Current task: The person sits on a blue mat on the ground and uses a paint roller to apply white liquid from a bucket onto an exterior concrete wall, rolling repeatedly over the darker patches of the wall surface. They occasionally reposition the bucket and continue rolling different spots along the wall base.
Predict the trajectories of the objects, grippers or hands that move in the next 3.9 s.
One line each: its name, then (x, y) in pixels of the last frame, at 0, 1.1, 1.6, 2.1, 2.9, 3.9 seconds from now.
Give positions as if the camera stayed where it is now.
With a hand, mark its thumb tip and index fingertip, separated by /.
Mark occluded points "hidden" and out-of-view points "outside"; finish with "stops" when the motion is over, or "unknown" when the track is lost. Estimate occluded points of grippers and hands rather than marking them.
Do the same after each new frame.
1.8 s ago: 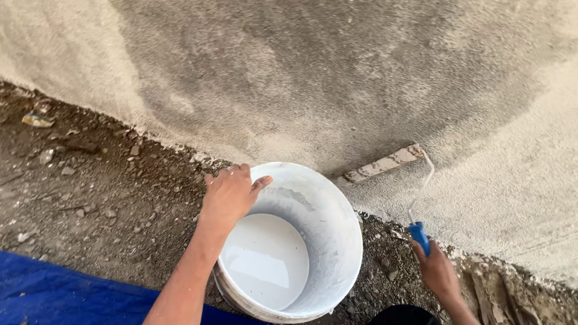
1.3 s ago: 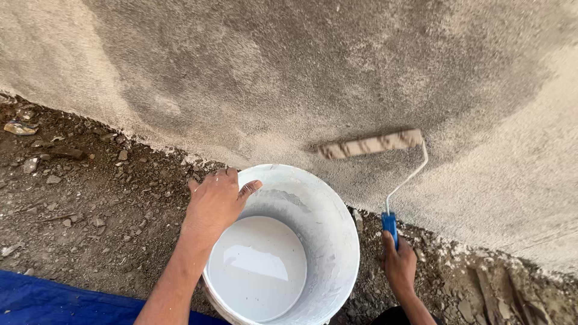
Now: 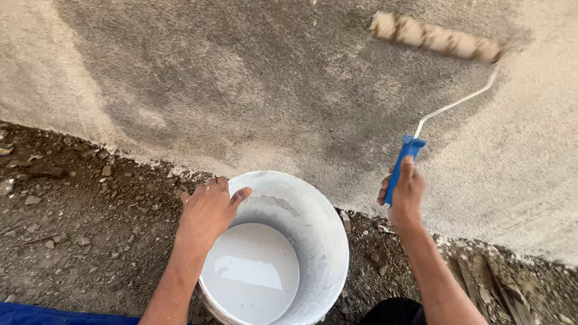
paint roller with blue handle: (443, 108) (477, 87) (449, 128) (370, 221) (433, 64) (427, 85)
right hand: (407, 161)/(390, 175) (438, 136)/(411, 153) (410, 172)/(394, 192) (350, 256)/(344, 278) (398, 124)/(392, 146) (410, 148)/(410, 172)

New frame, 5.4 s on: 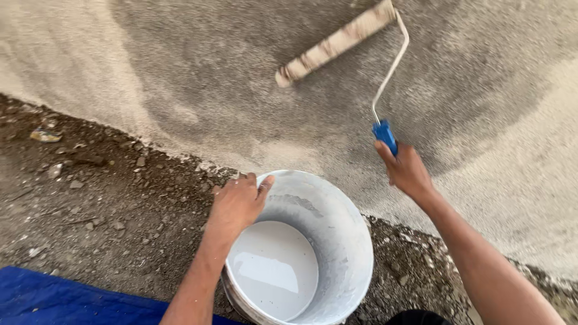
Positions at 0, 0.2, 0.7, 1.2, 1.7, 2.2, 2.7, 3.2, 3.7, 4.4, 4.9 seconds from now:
paint roller with blue handle: (388, 76) (372, 58) (416, 163) (345, 99) (338, 102) (402, 175) (252, 83) (165, 67) (253, 92) (206, 81) (435, 111)
right hand: (378, 145)/(387, 166) (364, 131)/(375, 152) (412, 216)/(424, 237) (353, 164)/(370, 181) (347, 165)/(362, 183) (402, 226)/(416, 249) (286, 133)/(312, 140) (207, 109)/(232, 104) (291, 141)/(320, 144) (257, 117)/(293, 115) (448, 167)/(481, 178)

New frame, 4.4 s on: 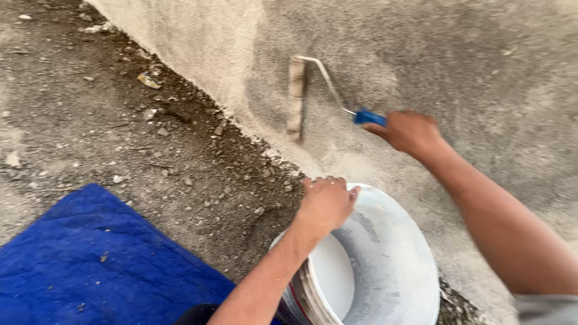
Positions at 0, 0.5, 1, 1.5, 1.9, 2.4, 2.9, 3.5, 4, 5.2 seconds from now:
paint roller with blue handle: (327, 81) (551, 184) (548, 210) (543, 48) (568, 172) (520, 97) (482, 63) outside (435, 89) (568, 268)
right hand: (364, 130)/(396, 139) (549, 246)/outside (509, 255)/(502, 283) (514, 122)/(512, 153) (536, 228)/(547, 268) (507, 168)/(529, 207) (483, 138)/(512, 172) (561, 248)/outside (443, 148)/(470, 180) (547, 311)/outside

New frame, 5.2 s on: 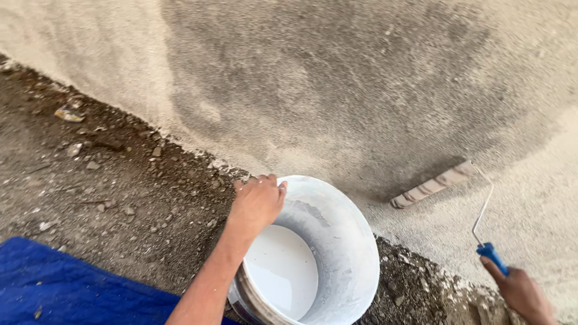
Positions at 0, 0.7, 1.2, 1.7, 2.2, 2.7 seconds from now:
paint roller with blue handle: (483, 208) (455, 157) (462, 103) (419, 239) (418, 224) (413, 236)
left hand: (284, 184)/(271, 184) (285, 186)/(270, 187) (282, 187)/(267, 188) (284, 189)/(270, 187) (277, 188)/(257, 198) (330, 208)/(315, 185)
right hand: (473, 250)/(495, 285) (431, 198)/(419, 222) (433, 153)/(424, 179) (394, 269)/(391, 294) (391, 258)/(384, 278) (387, 267)/(381, 290)

